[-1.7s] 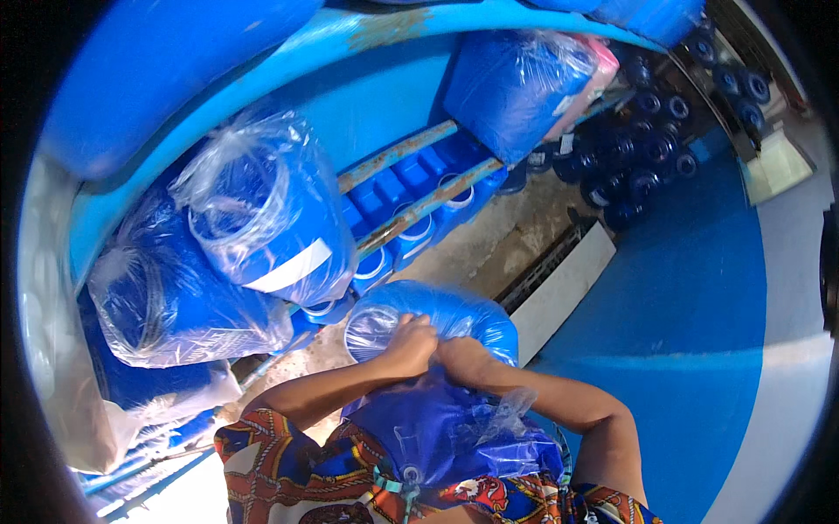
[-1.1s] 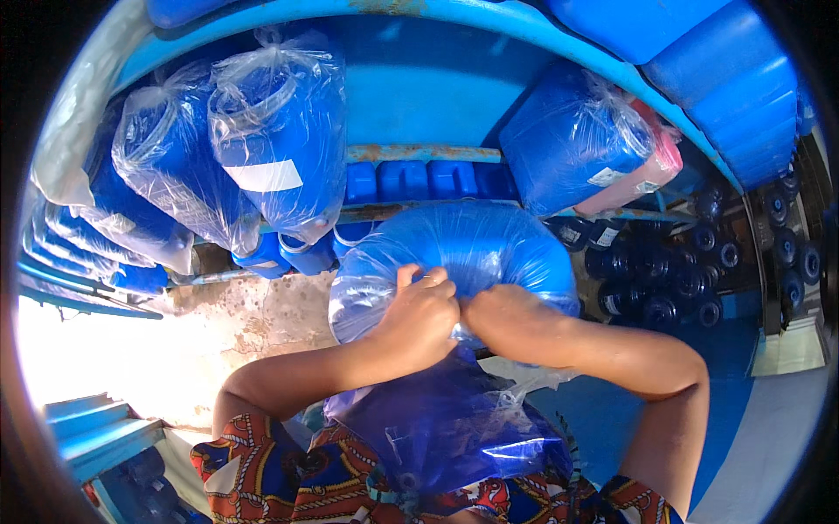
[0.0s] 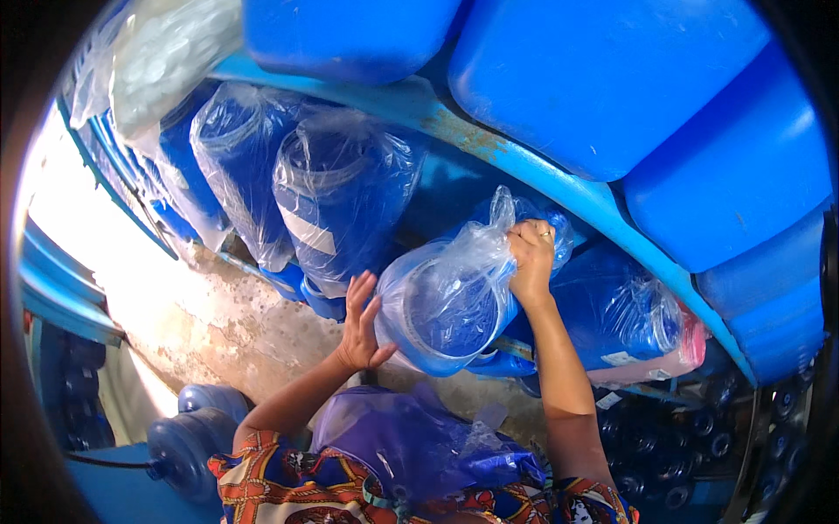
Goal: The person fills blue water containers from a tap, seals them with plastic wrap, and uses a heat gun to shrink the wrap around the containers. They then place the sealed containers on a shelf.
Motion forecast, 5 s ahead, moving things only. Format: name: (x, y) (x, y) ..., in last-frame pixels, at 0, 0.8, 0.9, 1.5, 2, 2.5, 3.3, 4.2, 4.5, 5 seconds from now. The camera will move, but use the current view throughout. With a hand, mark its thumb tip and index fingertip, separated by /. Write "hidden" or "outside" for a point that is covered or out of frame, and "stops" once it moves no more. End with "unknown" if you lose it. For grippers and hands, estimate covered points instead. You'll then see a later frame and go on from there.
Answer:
blue water container wrapped in clear plastic: (465, 282) (443, 252) (453, 245) (450, 245) (446, 254) (446, 254) (446, 254) hidden hidden hidden
left hand: (401, 350)/(382, 293) (450, 314)/(401, 280) (451, 296)/(402, 261) (416, 285)/(372, 263) (406, 348)/(403, 337) (422, 382)/(428, 368) (268, 359)/(262, 344) (110, 380)/(111, 386) (98, 416)/(103, 426) unknown
right hand: (499, 251)/(503, 245) (510, 226)/(522, 192) (490, 289)/(518, 247) (453, 298)/(473, 273) (447, 328)/(466, 297) (450, 407)/(454, 380) (269, 368)/(255, 352) (83, 333)/(80, 342) (65, 374)/(67, 384) unknown

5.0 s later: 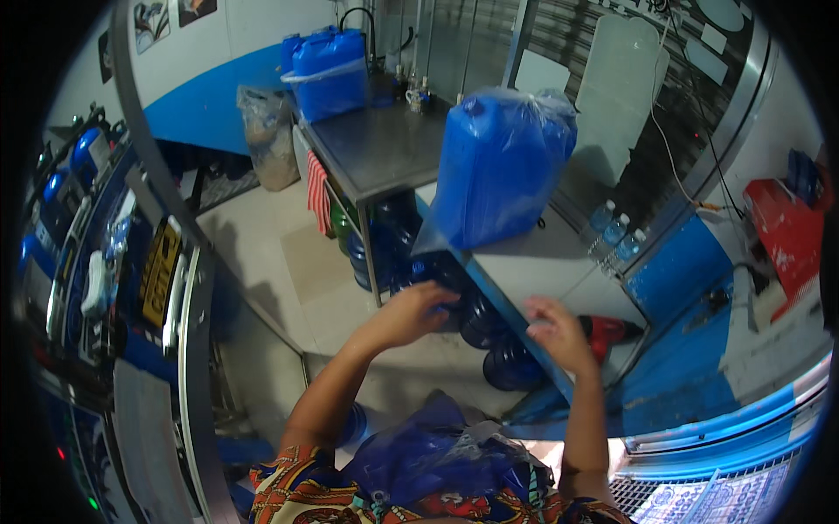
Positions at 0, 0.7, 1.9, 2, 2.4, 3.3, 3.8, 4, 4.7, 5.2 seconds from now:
blue water container wrapped in clear plastic: (498, 168) (514, 161) (562, 214) (560, 217) (560, 199) (531, 211) (495, 290) (471, 343) (486, 520) outside
left hand: (444, 315)/(456, 296) (461, 132)/(473, 128) (579, 154)/(604, 144) (575, 158)/(600, 152) (575, 140)/(605, 141) (539, 166)/(549, 163) (505, 260)/(520, 261) (467, 321)/(482, 323) (482, 514)/(484, 516) outside
right hand: (529, 331)/(526, 301) (457, 127)/(464, 115) (590, 165)/(609, 162) (586, 172)/(605, 170) (581, 156)/(604, 161) (557, 192)/(559, 189) (501, 310)/(508, 311) (451, 372)/(456, 372) outside outside

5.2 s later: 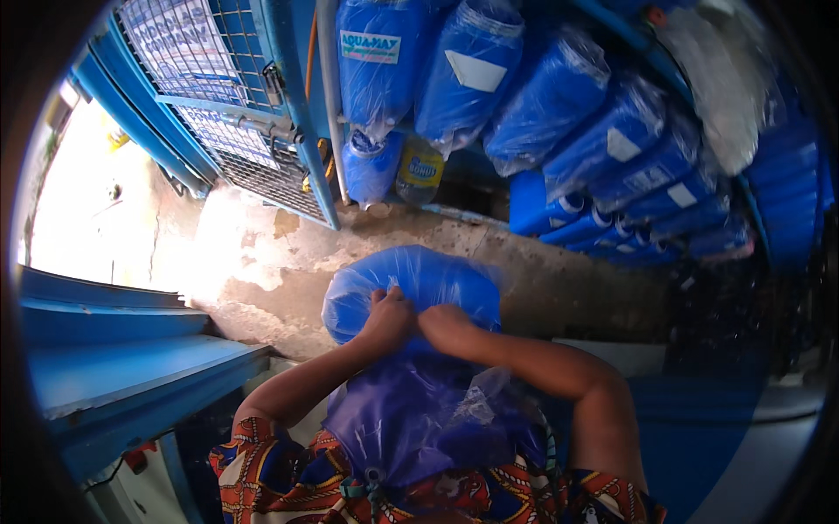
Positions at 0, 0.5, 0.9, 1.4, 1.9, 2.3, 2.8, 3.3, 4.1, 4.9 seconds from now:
blue water container wrapped in clear plastic: (413, 295) (457, 214) (468, 211) (464, 193) (458, 195) (453, 189) (449, 190) (456, 189) (450, 182) (452, 191)
left hand: (410, 326)/(405, 323) (469, 249)/(468, 249) (479, 233)/(477, 236) (480, 196)/(479, 198) (491, 185)/(489, 187) (469, 189)/(454, 180) (451, 205)/(438, 212) (502, 182)/(497, 179) (487, 160)/(483, 158) (467, 198)/(453, 208)
right hand: (428, 331)/(429, 333) (488, 249)/(487, 251) (483, 226)/(485, 227) (479, 189)/(479, 189) (478, 227)/(483, 195) (468, 224)/(457, 207) (472, 213)/(458, 198) (467, 240)/(457, 228) (475, 221)/(463, 213) (482, 207)/(469, 204)

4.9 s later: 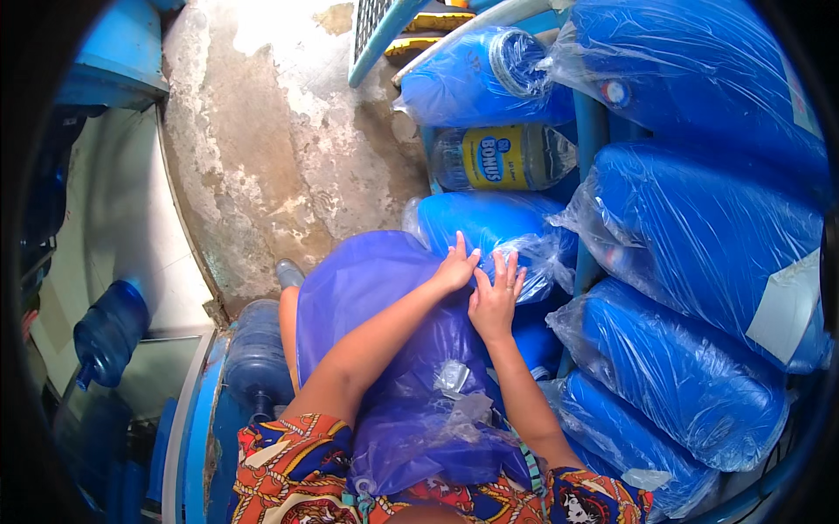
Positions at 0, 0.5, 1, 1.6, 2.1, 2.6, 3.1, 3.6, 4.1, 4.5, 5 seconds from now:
left hand: (479, 252)/(454, 234) (470, 241)/(466, 227) (347, 300)/(348, 287) (114, 276)/(118, 256) (67, 358)/(70, 349) unknown
right hand: (479, 289)/(477, 269) (476, 280)/(489, 247) (362, 345)/(360, 313) (127, 280)/(120, 255) unknown

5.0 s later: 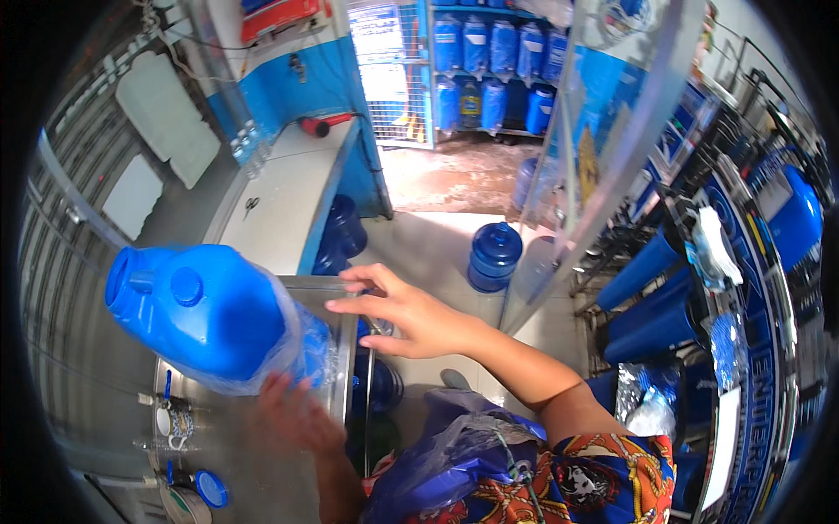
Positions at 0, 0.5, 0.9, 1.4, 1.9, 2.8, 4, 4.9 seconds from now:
open blue water container half covered in plastic: (216, 321) (216, 321) (216, 321) (216, 321) (216, 321) (216, 321) (206, 338) (197, 327)
left hand: (314, 396)/(296, 377) (607, 321)/(619, 308) (652, 234)/(654, 202) (645, 222)/(647, 200) (646, 229)/(644, 201) (411, 294)/(411, 275) (221, 293)/(178, 332) (203, 331)/(159, 395)
right hand: (371, 340)/(334, 305) (643, 196)/(643, 183) (644, 145)/(643, 142) (645, 123)/(646, 124) (623, 114)/(627, 112) (413, 271)/(402, 260) (176, 332)/(177, 333) (188, 313)/(170, 319)

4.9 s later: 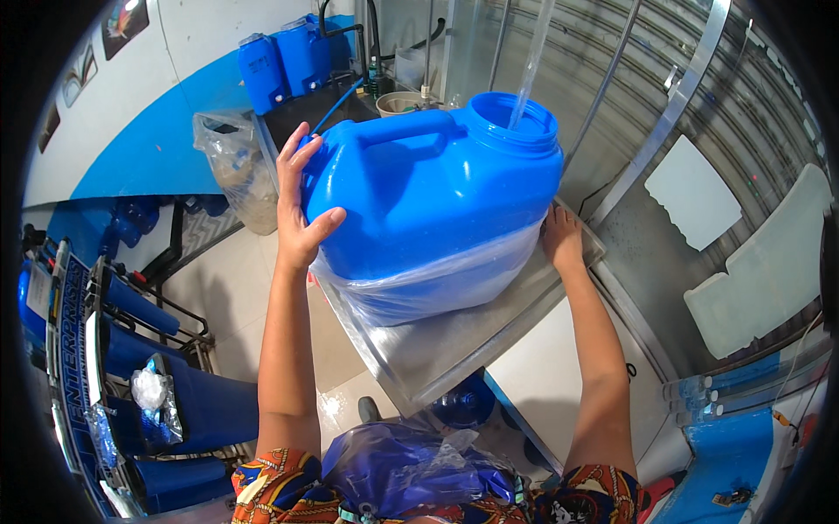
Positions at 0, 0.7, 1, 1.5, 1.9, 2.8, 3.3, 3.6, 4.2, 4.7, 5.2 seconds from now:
open blue water container half covered in plastic: (430, 216) (437, 216) (442, 207) (426, 206) (358, 194) (249, 116) (284, 71) (288, 60) (307, 100) (347, 177) (410, 208)
left hand: (346, 213)/(319, 136) (334, 213)/(309, 139) (334, 207)/(308, 132) (335, 211)/(275, 155) (286, 283)/(289, 260) (183, 135)/(185, 140) (241, 54)/(232, 37) (242, 37)/(248, 18) (214, 95)/(215, 74) (314, 278)/(328, 280) (311, 242)/(278, 197)
right hand: (550, 229)/(552, 202) (546, 241)/(547, 211) (546, 242)/(547, 212) (540, 215)/(558, 171) (334, 109)/(362, 73) (305, 121)/(312, 115) (308, 113)/(308, 113) (324, 96)/(319, 96) (398, 162)/(403, 155) (389, 115)/(404, 91) (532, 161)/(535, 128)

